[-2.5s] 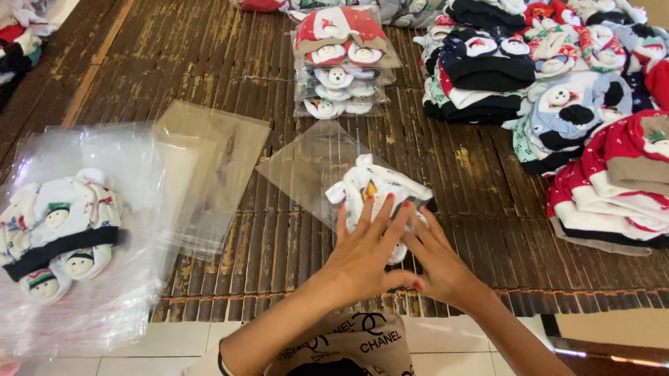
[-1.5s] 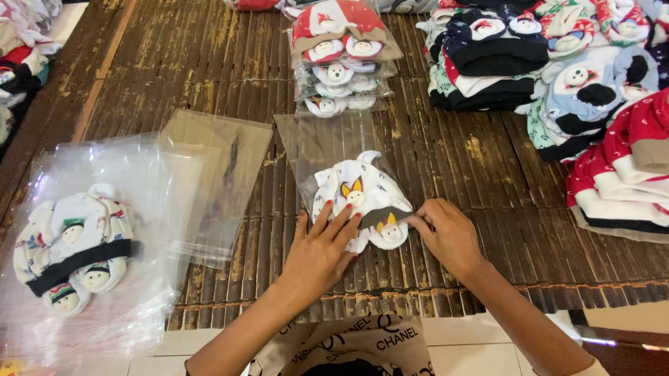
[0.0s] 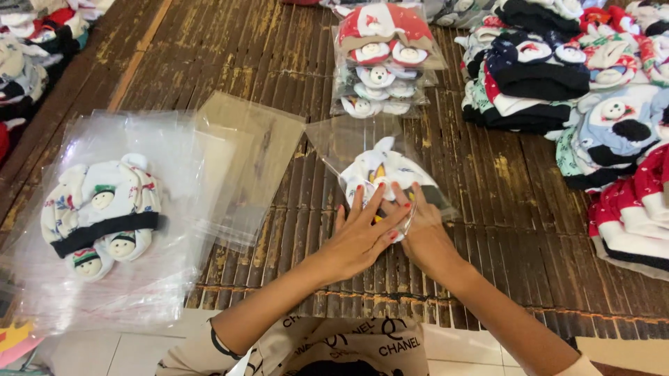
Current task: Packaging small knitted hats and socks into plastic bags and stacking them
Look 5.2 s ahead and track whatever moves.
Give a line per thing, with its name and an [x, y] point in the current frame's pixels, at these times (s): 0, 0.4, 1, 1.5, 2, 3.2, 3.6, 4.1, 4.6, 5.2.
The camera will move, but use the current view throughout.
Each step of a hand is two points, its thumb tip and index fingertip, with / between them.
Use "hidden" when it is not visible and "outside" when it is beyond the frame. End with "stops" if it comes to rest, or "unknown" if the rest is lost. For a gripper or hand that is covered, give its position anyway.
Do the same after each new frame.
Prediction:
white hat with fox booties set: [385, 188] [386, 198] [365, 176] [370, 192] [375, 194] [375, 183] [369, 194] [386, 197] [405, 0] [406, 12]
clear plastic bag: [374, 175] [373, 188] [374, 191] [375, 207] [381, 213] [377, 186] [371, 195] [386, 200] [405, 3] [405, 15]
left hand: [393, 229]/[406, 206] [389, 254]/[400, 214] [399, 256]/[418, 228] [388, 276]/[403, 241] [333, 234]/[333, 246] [319, 209]/[323, 206] [320, 238]/[315, 225] [343, 214]/[335, 181] [362, 21]/outside [370, 33]/[363, 13]
right hand: [404, 227]/[384, 198] [410, 248]/[389, 207] [366, 209]/[362, 186] [390, 268]/[385, 232] [461, 205]/[453, 213] [437, 204]/[435, 207] [428, 235]/[426, 229] [438, 217]/[444, 190] [460, 14]/outside [448, 31]/[447, 12]

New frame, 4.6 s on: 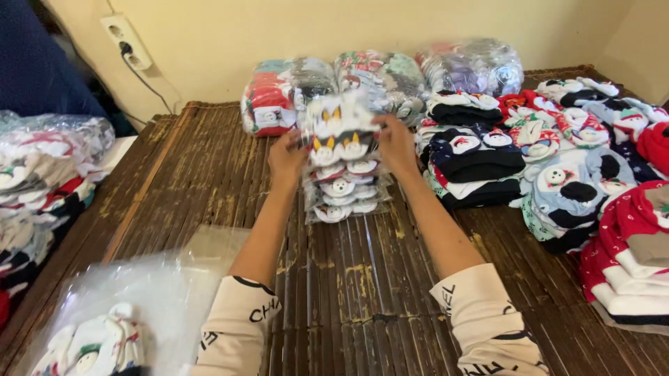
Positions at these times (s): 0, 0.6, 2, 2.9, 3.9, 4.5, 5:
white hat with fox booties set: [341, 127] [344, 134] [344, 149] stops
clear plastic bag: [341, 129] [344, 136] [346, 152] stops
navy and white hat: [476, 155] [476, 155] [482, 155] [587, 303] [560, 241] [512, 236] [528, 252]
navy snowman bootie: [462, 143] [462, 143] [462, 143] [540, 261] hidden hidden hidden
navy snowman bootie: [495, 138] [495, 138] [495, 138] [613, 272] hidden hidden hidden
stack of knitted hats: [470, 191] [470, 191] [490, 192] [561, 343] [601, 370] stops
red bootie: hidden hidden hidden hidden [539, 261] [492, 273] [459, 308]
left hand: [311, 146]/[302, 131] [319, 154]/[310, 140] [421, 270]/[418, 245] [575, 272]/[533, 228] [424, 260]/[432, 255] [430, 263]/[456, 267] [453, 279]/[440, 264]
right hand: [385, 131]/[372, 123] [381, 142]/[376, 129] [437, 199]/[437, 195] [495, 346]/[490, 343] [564, 263]/[552, 244] [547, 242]/[543, 226] [555, 251]/[553, 243]

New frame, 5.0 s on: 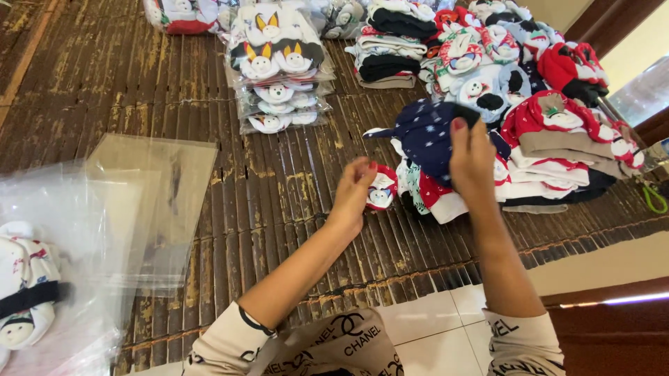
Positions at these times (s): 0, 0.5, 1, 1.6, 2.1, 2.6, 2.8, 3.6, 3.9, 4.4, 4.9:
navy and white hat: [434, 136] [413, 184] [285, 223] [268, 239] [271, 236] [267, 234] [267, 234] [267, 234] [267, 234] [257, 237] [258, 223]
navy snowman bootie: hidden [390, 176] [267, 220] [247, 235] [250, 233] [249, 231] [249, 231] [233, 235] [270, 239] [315, 232] [266, 271]
navy snowman bootie: hidden hidden [503, 138] [510, 111] [297, 224] [297, 224] [297, 224] [327, 191] [333, 195] stops
red bootie: [380, 188] [380, 188] [380, 188] [380, 188] [380, 188] [439, 113] [457, 135] stops
left hand: [374, 168]/[364, 160] [390, 174]/[382, 169] [283, 228]/[264, 201] [243, 254]/[214, 210] [251, 264]/[230, 220] [252, 267]/[232, 235] [245, 266]/[229, 245] [228, 251]/[228, 237] [265, 249]/[266, 239] [236, 274]/[238, 264] [235, 238]/[238, 229]
right hand: [453, 126]/[452, 124] [452, 174]/[473, 183] [333, 214]/[331, 209] [526, 116]/[533, 111] [343, 230]/[330, 206] [428, 154]/[426, 142] [451, 166]/[443, 147] [324, 214]/[317, 204] [299, 257]/[290, 211] [324, 220]/[320, 216] [278, 280]/[267, 272]

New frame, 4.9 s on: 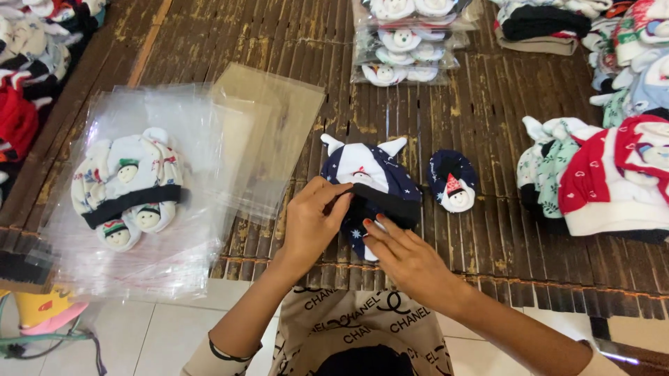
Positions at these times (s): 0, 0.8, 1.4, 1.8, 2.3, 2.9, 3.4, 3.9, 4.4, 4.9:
navy snowman bootie: [453, 181] [453, 181] [453, 181] [453, 181] [453, 181] [459, 176] [448, 182] [400, 219] [407, 230] [405, 231]
left hand: [348, 195]/[353, 187] [342, 228]/[347, 217] [341, 236]/[349, 215] [349, 233]/[350, 208] [337, 239]/[353, 226] [385, 234]/[393, 216] [382, 203]/[384, 201] [391, 207]/[392, 205] [370, 222]/[393, 195] [378, 225]/[397, 204]
right hand: [375, 248]/[366, 237] [372, 241]/[372, 239] [373, 261]/[367, 247] [363, 236]/[363, 214] [365, 235]/[357, 233] [461, 209]/[450, 191] [464, 208]/[459, 191] [391, 237]/[382, 229] [427, 250]/[410, 226] [409, 233]/[411, 218]

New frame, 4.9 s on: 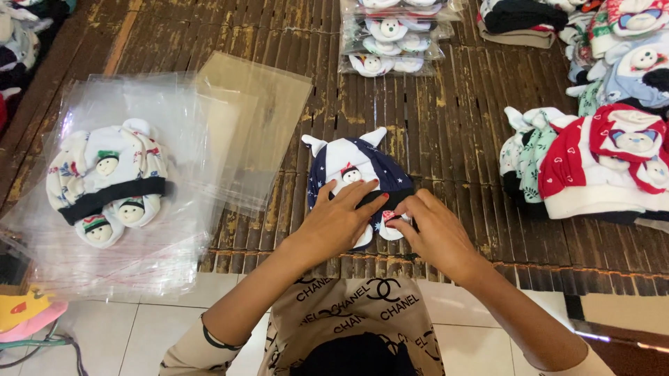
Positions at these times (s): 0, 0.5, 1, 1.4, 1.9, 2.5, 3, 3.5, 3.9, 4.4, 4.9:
navy and white hat: [359, 178] [357, 178] [352, 180] [353, 184] [353, 184] [353, 184] [353, 184] [348, 196] [387, 205] [416, 204] [418, 193]
navy snowman bootie: [363, 236] [363, 236] [363, 236] [363, 236] [363, 236] [363, 236] [363, 236] [349, 252] [403, 257] [444, 255] hidden
navy snowman bootie: [392, 225] [393, 224] [390, 225] [390, 225] [391, 229] [391, 229] [391, 229] [390, 238] [442, 231] [468, 238] hidden
clear plastic bag: [251, 131] [251, 131] [251, 131] [251, 131] [249, 132] [289, 138] [286, 130] [282, 137] [295, 134] [335, 160] [344, 140]
left hand: [364, 220]/[384, 199] [363, 217]/[376, 207] [353, 237]/[352, 225] [326, 211]/[323, 200] [247, 162]/[246, 162] [356, 217]/[357, 167] [305, 187]/[313, 169] [298, 212]/[303, 197] [309, 181]/[309, 176] [404, 204]/[398, 202] [390, 185]/[387, 180]
right hand: [396, 227]/[397, 212] [397, 217]/[393, 212] [392, 209]/[391, 205] [396, 211]/[394, 205] [402, 207]/[395, 197] [364, 176]/[359, 176] [409, 182]/[416, 175] [368, 204]/[380, 184] [415, 197]/[419, 159] [445, 213]/[435, 199] [423, 232]/[417, 204]

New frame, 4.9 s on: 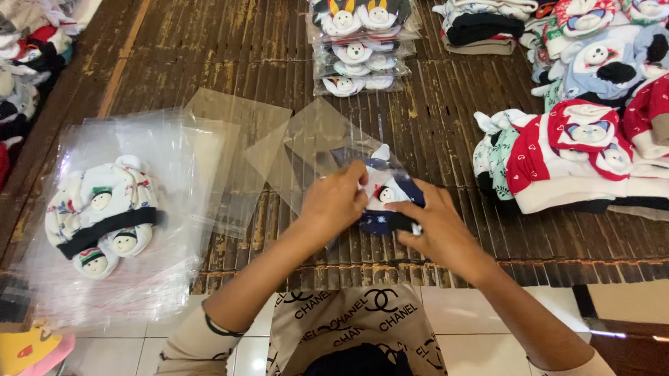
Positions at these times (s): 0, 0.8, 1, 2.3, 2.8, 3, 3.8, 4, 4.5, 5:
navy and white hat: [387, 196] [382, 225] [419, 197] [361, 226] [382, 192] [374, 195] [369, 213] [372, 206] [357, 202] [350, 192]
navy snowman bootie: hidden hidden hidden hidden [416, 242] hidden hidden hidden [400, 249] [391, 239]
navy snowman bootie: hidden hidden hidden hidden hidden hidden hidden [415, 229] [412, 221] [410, 210]
clear plastic bag: [314, 157] [316, 168] [304, 170] [309, 157] [324, 142] [324, 149] [312, 179] [325, 178] [312, 172] [319, 164]
left hand: [362, 193]/[359, 188] [374, 201]/[371, 204] [366, 207]/[371, 200] [340, 176]/[358, 169] [347, 162]/[357, 153] [343, 157]/[354, 148] [404, 180]/[408, 153] [402, 202]/[387, 158] [389, 223]/[374, 186] [381, 223]/[386, 189]
right hand: [401, 234]/[392, 208] [416, 258]/[402, 224] [440, 234]/[439, 198] [389, 245]/[374, 221] [402, 208]/[400, 194] [392, 221]/[388, 200] [385, 229]/[386, 204] [390, 229]/[387, 194] [405, 202]/[401, 192] [402, 189]/[405, 176]

